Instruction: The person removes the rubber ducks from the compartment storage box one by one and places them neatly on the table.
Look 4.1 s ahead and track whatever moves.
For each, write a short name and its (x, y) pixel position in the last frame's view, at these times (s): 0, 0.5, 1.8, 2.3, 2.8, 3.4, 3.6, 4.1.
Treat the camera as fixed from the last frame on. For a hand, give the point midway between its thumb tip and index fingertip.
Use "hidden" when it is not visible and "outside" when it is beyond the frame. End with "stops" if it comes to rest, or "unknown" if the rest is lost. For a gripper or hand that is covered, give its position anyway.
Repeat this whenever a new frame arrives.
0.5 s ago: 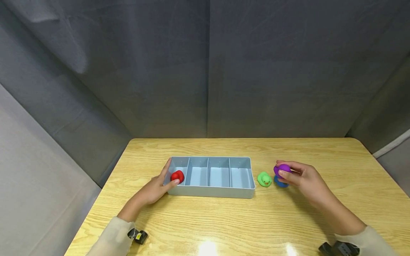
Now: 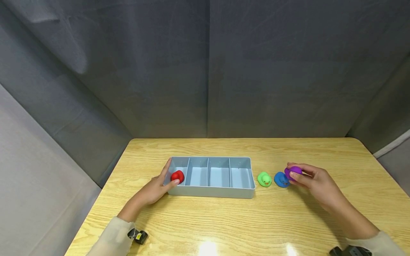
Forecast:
purple rubber duck: (293, 173) (300, 175) (299, 179) (299, 180) (299, 180) (299, 180) (299, 180) hidden
right hand: (291, 170) (298, 173) (300, 178) (302, 174) (302, 170) (290, 168) (285, 168) (271, 168)

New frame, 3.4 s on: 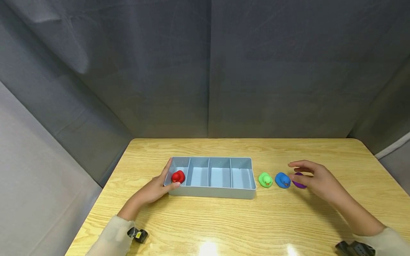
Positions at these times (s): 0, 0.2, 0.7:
right hand: (291, 169) (286, 168) (272, 169)

